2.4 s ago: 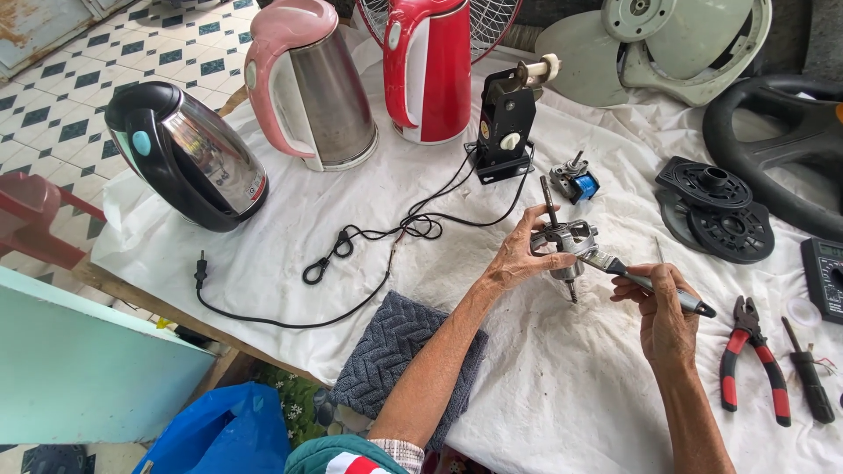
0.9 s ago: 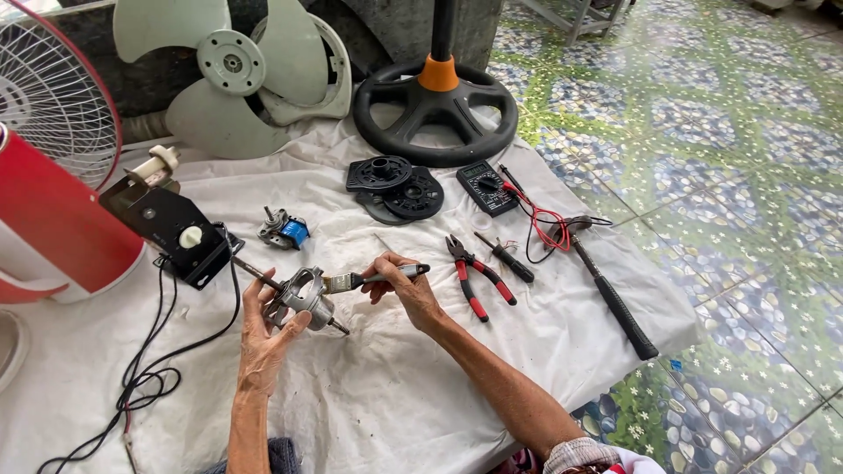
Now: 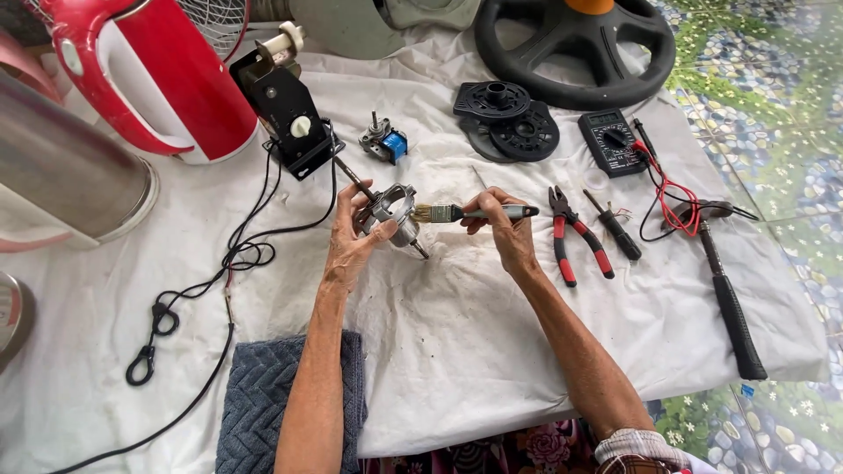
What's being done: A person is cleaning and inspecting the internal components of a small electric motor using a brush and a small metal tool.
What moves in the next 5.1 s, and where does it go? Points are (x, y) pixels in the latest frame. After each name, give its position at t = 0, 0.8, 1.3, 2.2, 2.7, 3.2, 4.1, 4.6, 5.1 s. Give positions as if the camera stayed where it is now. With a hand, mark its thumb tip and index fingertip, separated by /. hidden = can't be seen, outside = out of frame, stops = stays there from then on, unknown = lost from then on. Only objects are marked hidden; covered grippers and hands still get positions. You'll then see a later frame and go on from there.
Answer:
silver motor rotor assembly with shaft: (390, 216) (392, 217) (379, 212) (346, 202) (355, 206) (370, 209) (373, 208) (380, 206) (381, 204)
paintbrush with grey handle: (472, 213) (479, 216) (471, 217) (460, 234) (479, 211) (471, 214) (469, 217) (475, 216) (477, 209)
left hand: (399, 222)/(369, 178) (395, 220)/(366, 183) (384, 206)/(353, 188) (344, 191)/(317, 189) (374, 200)/(335, 186) (383, 204)/(346, 187) (378, 209)/(349, 180) (385, 207)/(349, 173) (388, 210)/(353, 171)
right hand: (481, 192)/(465, 207) (481, 191)/(466, 211) (477, 194)/(461, 213) (453, 212)/(449, 235) (491, 189)/(474, 207) (480, 192)/(466, 208) (475, 197)/(464, 214) (478, 193)/(465, 208) (489, 188)/(471, 199)

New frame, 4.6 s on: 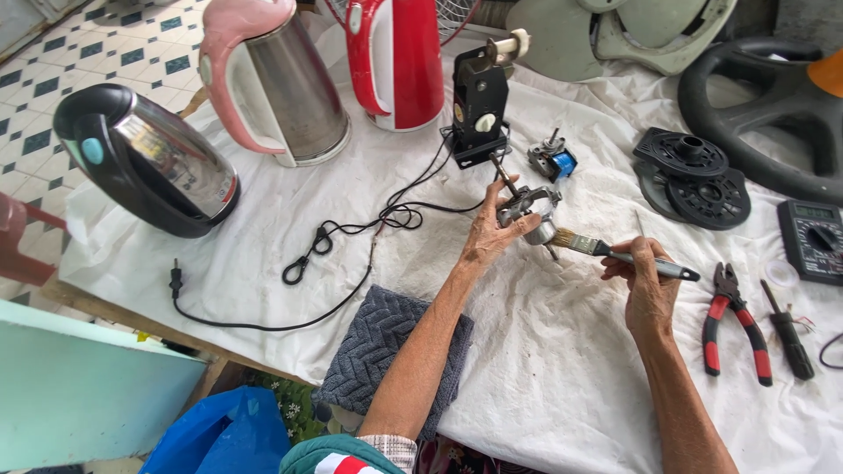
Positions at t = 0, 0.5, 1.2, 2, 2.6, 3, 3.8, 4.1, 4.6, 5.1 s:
paintbrush with grey handle: (622, 255) (628, 250) (619, 246) (623, 231) (612, 239) (610, 237) (624, 251) (617, 253) (629, 246) (618, 249)
left hand: (537, 216)/(512, 175) (539, 219)/(517, 173) (546, 225)/(529, 175) (550, 241)/(531, 179) (552, 240)/(531, 181) (551, 236)/(528, 178) stops
right hand: (636, 234)/(612, 244) (651, 233)/(624, 238) (644, 232)/(616, 236) (657, 235)/(622, 228) (646, 238)/(616, 230) (644, 240)/(615, 230) (634, 242)/(610, 241) (635, 242)/(609, 242) (647, 240)/(622, 240) (643, 240)/(619, 239)

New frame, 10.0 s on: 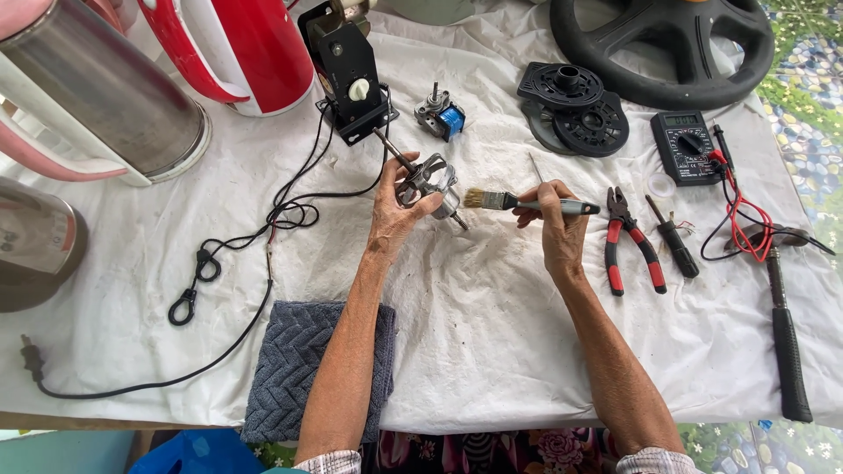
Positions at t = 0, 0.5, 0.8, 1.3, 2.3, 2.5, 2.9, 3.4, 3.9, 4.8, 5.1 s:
silver motor rotor assembly with shaft: (429, 187) (436, 187) (436, 186) (442, 184) stops
paintbrush with grey handle: (528, 204) (537, 197) (540, 195) (540, 191) (526, 197) (525, 202) (518, 202) (515, 203) stops
left hand: (446, 195)/(418, 153) (446, 206)/(419, 146) (450, 210)/(421, 144) (455, 212)/(426, 146) (450, 207)/(429, 144) (449, 207)/(427, 142) (449, 205)/(427, 142) (450, 205)/(426, 142) stops
right hand: (539, 182)/(520, 197) (566, 176)/(538, 188) (566, 176)/(541, 185) (564, 177)/(539, 184) (543, 183)/(521, 192) (539, 184)/(518, 192) (533, 185)/(514, 195) (528, 186)/(509, 197) (522, 187)/(506, 199) stops

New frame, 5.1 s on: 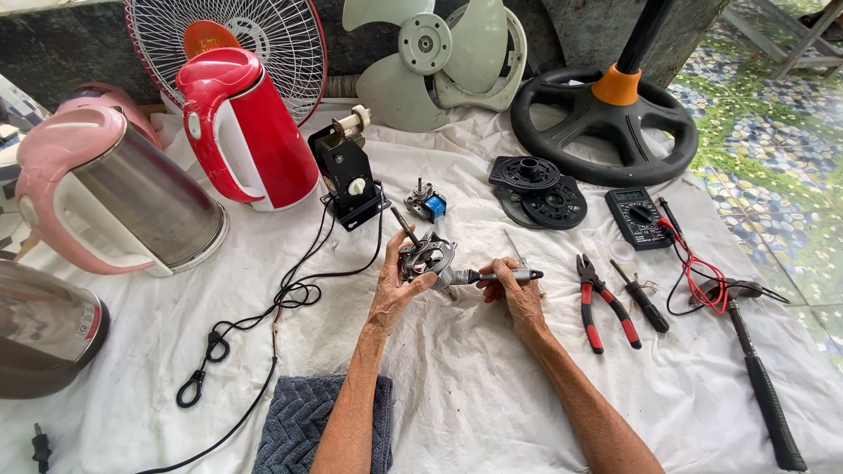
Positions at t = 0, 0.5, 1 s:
paintbrush with grey handle: (487, 276) (489, 274) (498, 244)
right hand: (493, 259)/(482, 271) (499, 258)/(486, 268) (515, 225)/(491, 232)

